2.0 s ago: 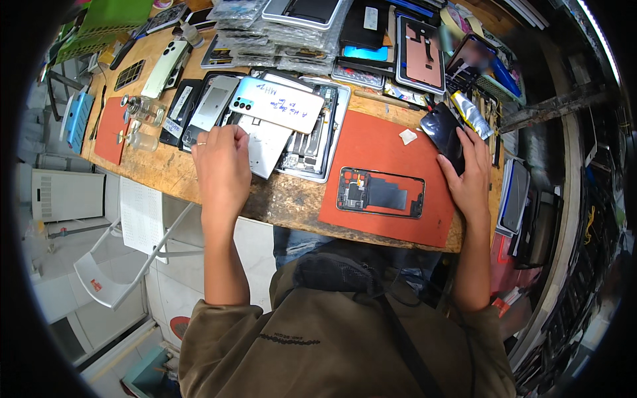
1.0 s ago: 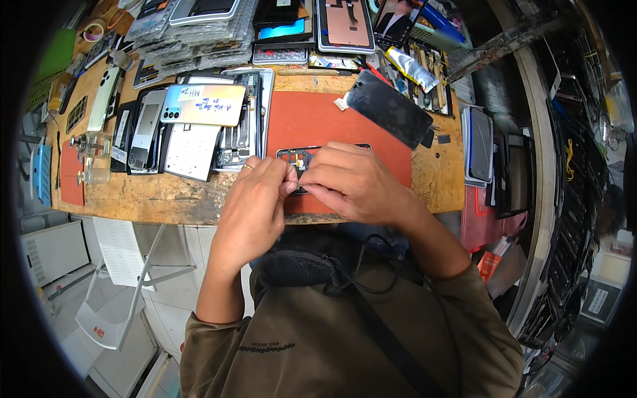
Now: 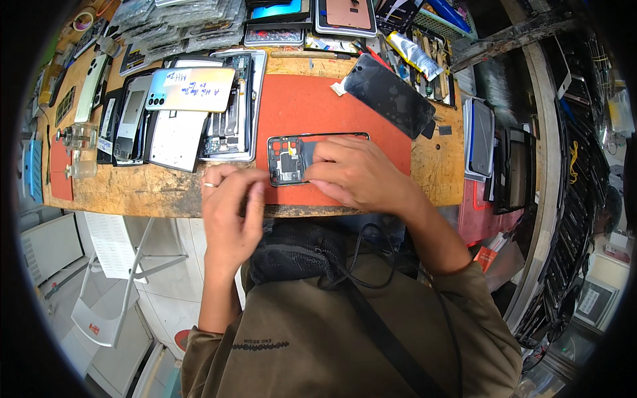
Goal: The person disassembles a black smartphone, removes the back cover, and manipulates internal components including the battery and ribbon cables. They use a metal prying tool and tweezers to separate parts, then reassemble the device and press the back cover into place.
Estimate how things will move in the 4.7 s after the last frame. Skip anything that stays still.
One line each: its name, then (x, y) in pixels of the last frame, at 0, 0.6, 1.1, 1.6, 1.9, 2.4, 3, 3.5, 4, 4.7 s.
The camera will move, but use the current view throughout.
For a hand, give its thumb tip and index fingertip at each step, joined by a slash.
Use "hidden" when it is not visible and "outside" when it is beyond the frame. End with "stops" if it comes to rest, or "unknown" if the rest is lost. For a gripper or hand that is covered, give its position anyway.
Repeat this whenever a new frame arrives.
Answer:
left hand: (258, 185)/(260, 179) (287, 192)/(296, 182) (285, 192)/(300, 179) (286, 187)/(294, 182) (286, 187)/(296, 181) (291, 185)/(298, 180) (278, 179)/(283, 177) (223, 177)/(221, 185) (161, 136)/(161, 132) (160, 129)/(156, 125)
right hand: (320, 185)/(320, 179) (321, 189)/(317, 184) (323, 189)/(320, 184) (324, 186)/(319, 184) (323, 185)/(319, 182) (323, 185)/(322, 180) (321, 187)/(318, 180) (322, 188)/(320, 180) (344, 176)/(339, 166) (361, 169)/(361, 162)

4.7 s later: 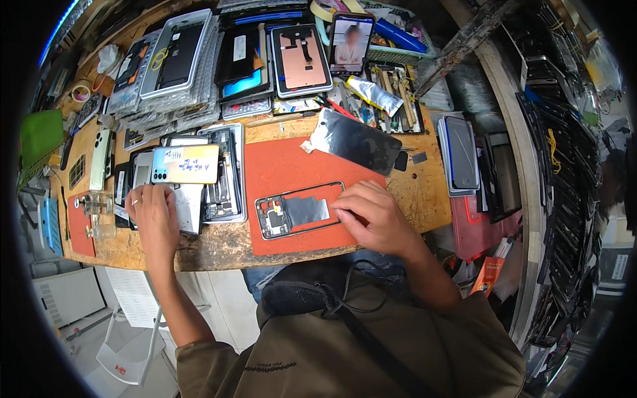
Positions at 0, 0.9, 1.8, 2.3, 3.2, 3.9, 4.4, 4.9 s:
left hand: (167, 199)/(163, 196) (294, 223)/(277, 184) (290, 221)/(284, 202) (284, 237)/(285, 230) (291, 228)/(284, 224) (286, 225)/(281, 220) (296, 232)/(286, 206) (251, 209)/(251, 205)
right hand: (340, 214)/(338, 208) (309, 222)/(307, 214) (312, 225)/(312, 218) (310, 233)/(308, 227) (300, 229)/(299, 223) (303, 224)/(302, 216) (306, 232)/(308, 226) (314, 223)/(315, 217)

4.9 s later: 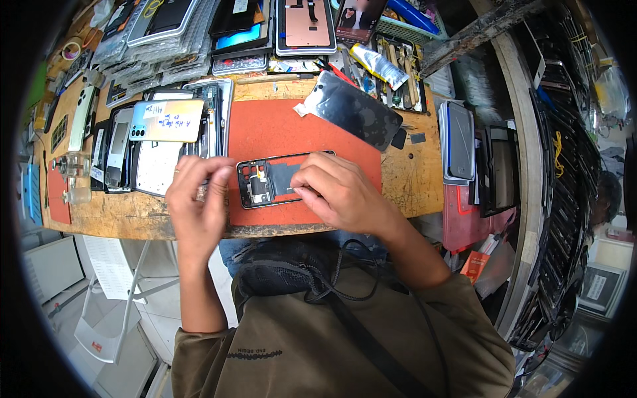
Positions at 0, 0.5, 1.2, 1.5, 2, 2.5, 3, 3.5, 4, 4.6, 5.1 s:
left hand: (232, 172)/(232, 168) (266, 206)/(261, 157) (267, 208)/(266, 171) (266, 208)/(266, 171) (269, 209)/(264, 166) (269, 208)/(263, 160) (271, 205)/(261, 156) (264, 211)/(270, 203) (260, 219)/(278, 199) (276, 212)/(278, 197) (281, 211)/(275, 189)
right hand: (300, 194)/(302, 187) (301, 202)/(301, 194) (294, 211)/(293, 204) (294, 210)/(293, 204) (293, 210)/(295, 204) (297, 212)/(298, 206) (303, 209)/(296, 200) (301, 211)/(294, 203) (306, 205)/(298, 197) (302, 206)/(300, 198) (300, 207)/(297, 201)

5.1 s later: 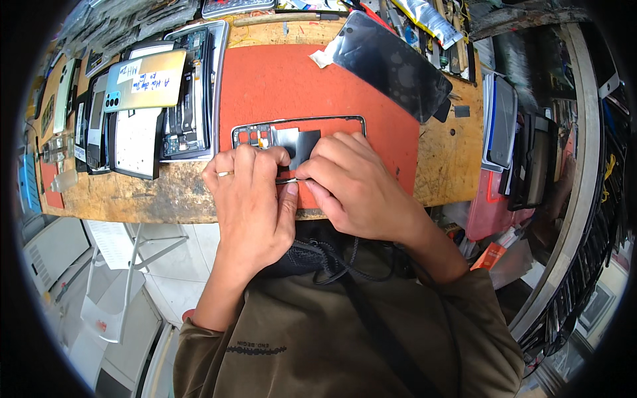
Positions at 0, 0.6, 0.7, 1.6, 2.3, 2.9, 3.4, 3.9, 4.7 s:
black phone mid-frame: (300, 147) (285, 136) (282, 135) (285, 135) (278, 140) (278, 145) (284, 158) stops
left hand: (289, 188)/(282, 161) (292, 193)/(279, 161) (292, 195)/(279, 163) (291, 196)/(278, 162) (258, 192)/(263, 180) (254, 198)/(273, 177) (268, 179)/(265, 174) (278, 182)/(269, 167) (285, 189)/(269, 151)
right hand: (314, 185)/(310, 178) (315, 186)/(302, 171) (317, 187)/(305, 173) (309, 192)/(313, 177) (310, 178)/(313, 171) (315, 176)/(307, 166) (302, 176)/(307, 162) (289, 183)/(286, 177) (304, 189)/(306, 181)

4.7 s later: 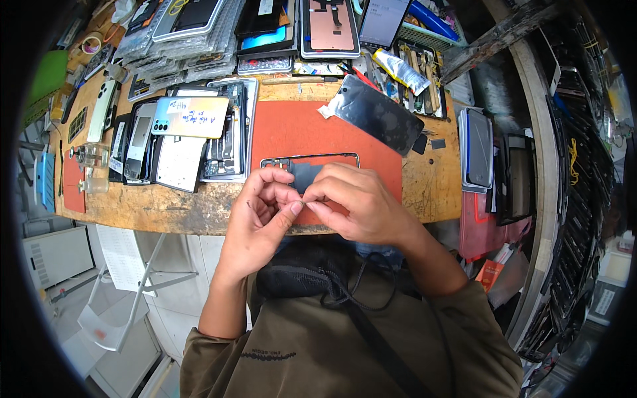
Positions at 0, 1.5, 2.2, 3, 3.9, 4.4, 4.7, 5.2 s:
black smartphone: (376, 113) (376, 113) (376, 113) (376, 113) (371, 111) (336, 159) (307, 180) (305, 179)
left hand: (299, 205)/(288, 177) (285, 206)/(290, 198) (284, 206)/(290, 198) (259, 198)/(261, 193) (237, 200)/(241, 193) (248, 204)/(245, 190) (272, 214)/(262, 185) (269, 210)/(267, 187)
right hand: (314, 206)/(315, 198) (318, 208)/(316, 204) (321, 210)/(312, 201) (360, 160)/(359, 134) (383, 132)/(388, 98) (365, 185)/(355, 147) (337, 202)/(324, 175) (334, 202)/(320, 173)

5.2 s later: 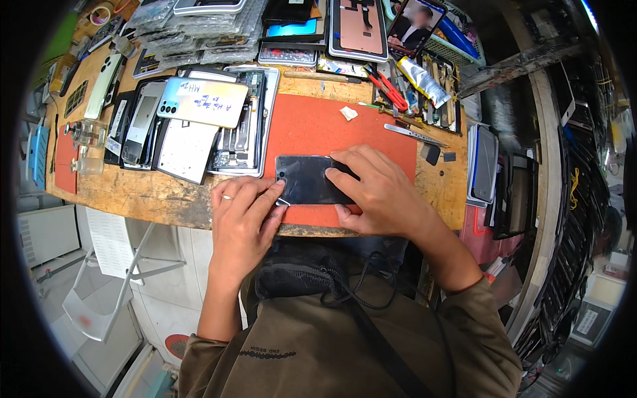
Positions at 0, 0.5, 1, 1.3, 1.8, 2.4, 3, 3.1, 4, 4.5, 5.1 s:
black phone mid-frame: hidden hidden (307, 198) (302, 202) (303, 197) (330, 198) (352, 199) (356, 199) (345, 184) (346, 205) (325, 174)
black smartphone: (320, 180) (318, 181) (314, 196) (308, 200) (307, 196) (333, 197) (350, 197) (352, 197) (350, 183) (359, 186) (328, 172)
left hand: (278, 208)/(279, 185) (283, 212)/(281, 188) (274, 200)/(280, 187) (280, 205)/(278, 198) (279, 199)/(280, 192) (313, 205)/(323, 191) (332, 202)/(345, 189) (332, 203)/(345, 191) (352, 184)/(347, 171) (335, 213)/(318, 199) (310, 182)/(311, 170)
right hand: (346, 206)/(336, 176) (332, 208)/(328, 166) (341, 206)/(340, 197) (344, 212)/(338, 207) (336, 205)/(339, 201) (349, 205)/(350, 200) (358, 199)/(366, 194) (364, 199)/(374, 193) (368, 195)/(385, 181) (371, 194)/(382, 192) (365, 190)/(354, 175)

